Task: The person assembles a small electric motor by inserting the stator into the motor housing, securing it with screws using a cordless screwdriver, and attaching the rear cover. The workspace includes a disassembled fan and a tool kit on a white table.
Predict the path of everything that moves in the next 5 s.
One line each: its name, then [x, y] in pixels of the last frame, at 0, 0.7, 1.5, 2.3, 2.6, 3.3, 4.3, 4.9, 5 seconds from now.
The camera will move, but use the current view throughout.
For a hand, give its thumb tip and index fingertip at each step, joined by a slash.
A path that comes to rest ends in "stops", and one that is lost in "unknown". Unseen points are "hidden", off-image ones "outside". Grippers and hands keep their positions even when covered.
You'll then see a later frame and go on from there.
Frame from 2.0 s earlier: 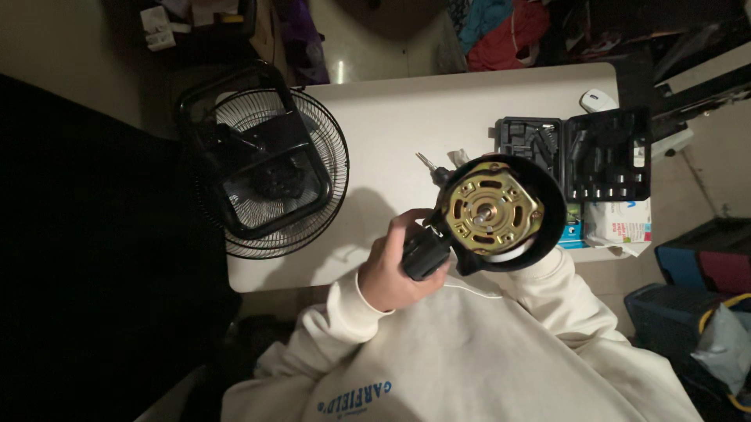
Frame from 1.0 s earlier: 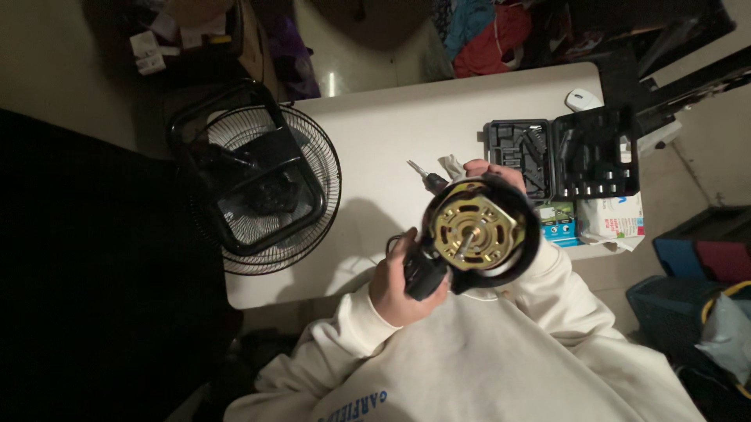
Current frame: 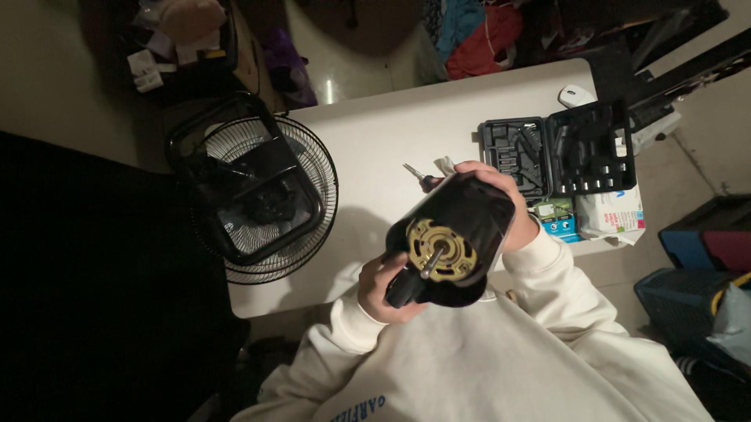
black plastic motor cover: [460, 232] [467, 241] [450, 235] [463, 201] [442, 218] [409, 231] [402, 232] [402, 236] [401, 238]
brass fan motor with shaft and bracket: [441, 250] [441, 269] [421, 257] [420, 197] [384, 218] [346, 239] [341, 239] stops
left hand: [432, 290]/[403, 253] [424, 290]/[426, 262] [420, 287]/[410, 255] [406, 243]/[384, 207] [372, 250]/[377, 202] [346, 227]/[367, 225] [353, 232]/[362, 218] [359, 244]/[364, 211] [358, 243]/[363, 212]
right hand: [456, 241]/[476, 178] [479, 254]/[497, 191] [448, 271]/[475, 178] [448, 241]/[518, 173] [441, 251]/[493, 200] [425, 253]/[443, 214] [422, 251]/[434, 209] [422, 257]/[432, 214] [421, 258]/[432, 217]

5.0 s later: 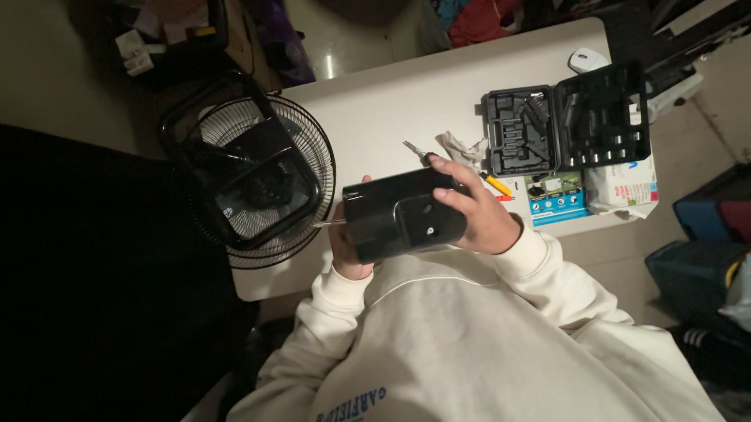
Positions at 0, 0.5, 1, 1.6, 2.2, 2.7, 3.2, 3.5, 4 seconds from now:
black plastic motor cover: [405, 216] [404, 217] [410, 213] [380, 218] [371, 223] [401, 201] [431, 190] [432, 189] [447, 187]
brass fan motor with shaft and bracket: [341, 222] [340, 226] [348, 225] hidden hidden hidden [381, 188] [383, 188] [391, 191]
small black oscillation knob: hidden hidden hidden hidden hidden hidden [528, 199] [532, 193] [545, 180]
left hand: [360, 222]/[365, 189] [363, 222]/[359, 189] [366, 247]/[363, 193] [360, 214]/[361, 198] [337, 231]/[344, 206] [375, 201]/[383, 177] [407, 191]/[410, 167] [414, 193]/[407, 166] [417, 214]/[412, 169]
right hand: [426, 236]/[437, 195] [428, 234]/[436, 195] [430, 233]/[441, 188] [523, 162]/[545, 131] [499, 212]/[505, 197] [527, 199]/[537, 184] [519, 201]/[528, 185] [524, 188]/[530, 182] [538, 173]/[542, 171]

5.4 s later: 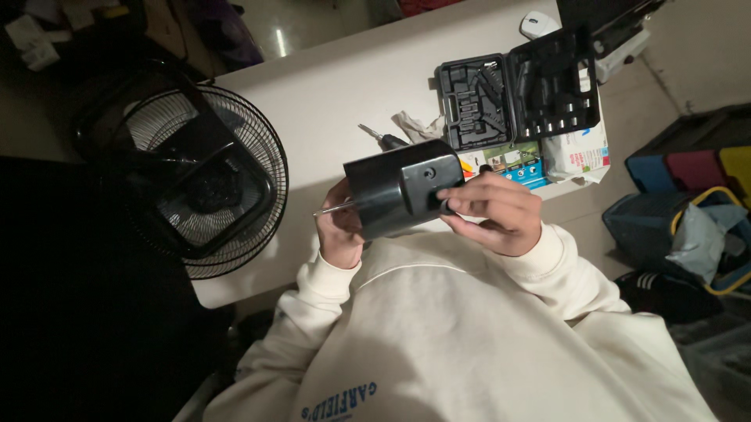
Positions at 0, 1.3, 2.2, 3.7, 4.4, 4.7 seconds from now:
black plastic motor cover: [404, 189] [388, 192] [407, 180] [418, 187] [388, 212] [382, 209]
brass fan motor with shaft and bracket: [346, 206] [332, 198] [354, 178] [361, 191] [334, 227] [330, 223]
small black oscillation knob: [446, 206] [414, 209] [427, 196] [440, 205] [420, 223] [412, 217]
left hand: [369, 232]/[356, 176] [347, 195]/[357, 172] [378, 205]/[376, 167] [391, 195]/[389, 171] [351, 250]/[343, 201] [340, 255]/[338, 198]
right hand: [443, 214]/[459, 204] [534, 177]/[532, 173] [484, 180]/[487, 176] [562, 180]/[567, 168] [441, 232]/[438, 222] [421, 231]/[422, 223]

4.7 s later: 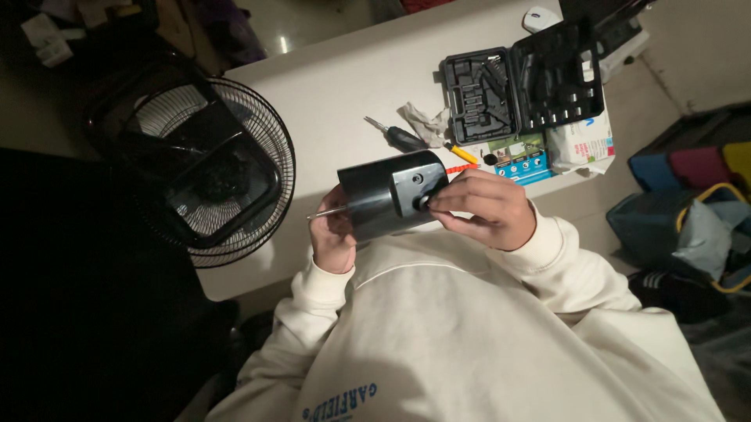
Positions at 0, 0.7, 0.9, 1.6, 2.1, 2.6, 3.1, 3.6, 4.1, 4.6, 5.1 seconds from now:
black plastic motor cover: [392, 195] [352, 203] [347, 208] [345, 202] [345, 201] [345, 196] [346, 190] stops
brass fan motor with shaft and bracket: [340, 209] [299, 221] [294, 226] [291, 220] [294, 221] [296, 215] [300, 209] stops
black cordless screwdriver: [406, 140] [406, 140] [407, 149] [495, 148] [487, 209] [439, 229] [415, 223] [419, 220] [418, 218] [419, 225] [422, 229]
small black oscillation knob: [422, 203] [382, 214] [376, 221] [378, 215] [377, 211] [382, 206] [384, 197] stops
left hand: [351, 239]/[348, 185] [318, 243]/[314, 191] [317, 244]/[313, 195] [310, 250]/[300, 191] [309, 250]/[303, 190] [311, 244]/[305, 186] [315, 237]/[307, 180] stops
right hand: [434, 212]/[436, 202] [450, 164]/[455, 156] [412, 173]/[437, 152] [506, 177]/[519, 143] [536, 240]/[531, 187] [516, 262]/[464, 195] [501, 232]/[439, 193] [499, 234]/[446, 187] [488, 236]/[445, 180] [495, 237]/[442, 193] [505, 231]/[443, 195]

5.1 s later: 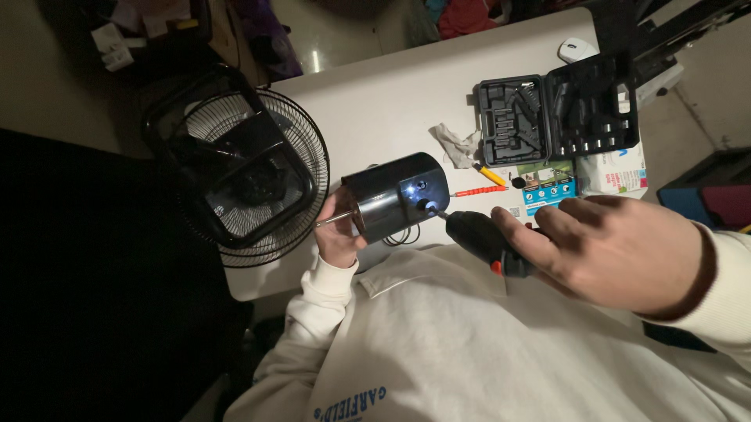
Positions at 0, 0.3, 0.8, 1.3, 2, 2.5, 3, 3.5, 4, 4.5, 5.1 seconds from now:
black plastic motor cover: [395, 197] [396, 197] [397, 198] [397, 196] [394, 209] [378, 218] [375, 214] [384, 214] [386, 209] [388, 206] [393, 204]
brass fan motor with shaft and bracket: [351, 213] [352, 213] [353, 214] [354, 212] [340, 223] [325, 235] [322, 233] [330, 232] [333, 226] [340, 222] [344, 218]
black cordless screwdriver: [487, 241] [487, 243] [487, 244] [486, 242] [503, 143] [419, 176] [571, 234] [525, 258] [482, 263] [469, 235] [469, 234]
small black oscillation knob: [426, 205] [427, 206] [427, 207] [429, 205] [423, 224] [408, 231] [405, 228] [416, 228] [418, 220] [418, 216] [420, 213]
left hand: [366, 241]/[354, 182] [365, 241]/[355, 183] [367, 242]/[355, 182] [366, 240]/[354, 183] [358, 254]/[357, 192] [343, 248]/[334, 200] [339, 266]/[331, 200] [346, 262]/[337, 202] [348, 256]/[336, 197] [352, 254]/[344, 195] [355, 249]/[351, 191]
right hand: [557, 251]/[498, 211] [557, 250]/[498, 210] [558, 249]/[497, 211] [553, 249]/[499, 208] [499, 152]/[508, 159] [418, 176]/[421, 181] [591, 260]/[568, 194] [583, 290]/[529, 220] [553, 272]/[497, 230] [537, 247]/[480, 199] [530, 251]/[488, 202]

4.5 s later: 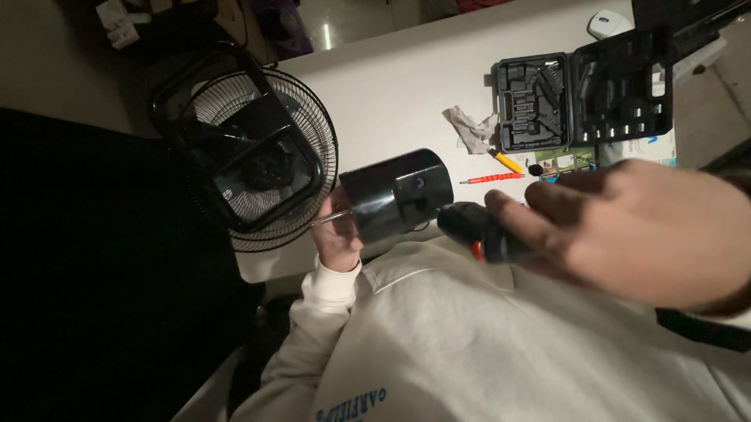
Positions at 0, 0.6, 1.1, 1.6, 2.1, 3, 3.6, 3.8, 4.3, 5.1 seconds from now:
black plastic motor cover: [397, 196] [401, 195] [404, 194] [406, 192] [409, 187] [366, 163] [364, 165] [377, 194] [415, 212] [422, 212]
brass fan motor with shaft and bracket: [346, 212] [350, 208] [353, 207] [355, 207] [358, 201] hidden hidden hidden [343, 225] [366, 215]
black cordless screwdriver: [479, 231] [478, 230] [479, 231] [479, 231] [479, 217] [516, 114] [516, 128] [599, 124] [659, 289] [566, 249]
small black oscillation knob: [427, 207] [430, 204] [432, 205] [434, 202] hidden hidden hidden hidden [454, 233] [461, 224]
left hand: [357, 245]/[352, 184] [360, 241]/[359, 179] [365, 238]/[361, 177] [369, 237]/[364, 176] [372, 225]/[367, 176] [319, 168]/[345, 149] [339, 183]/[343, 163] [324, 195]/[341, 176] [351, 217]/[353, 195] [375, 255]/[360, 186]
right hand: [552, 247]/[492, 193] [544, 251]/[501, 197] [531, 267]/[499, 198] [546, 254]/[499, 200] [537, 230]/[499, 182] [514, 121]/[517, 124] [523, 138]/[519, 139] [603, 152]/[598, 140] [689, 300]/[689, 255] [590, 282]/[557, 200]

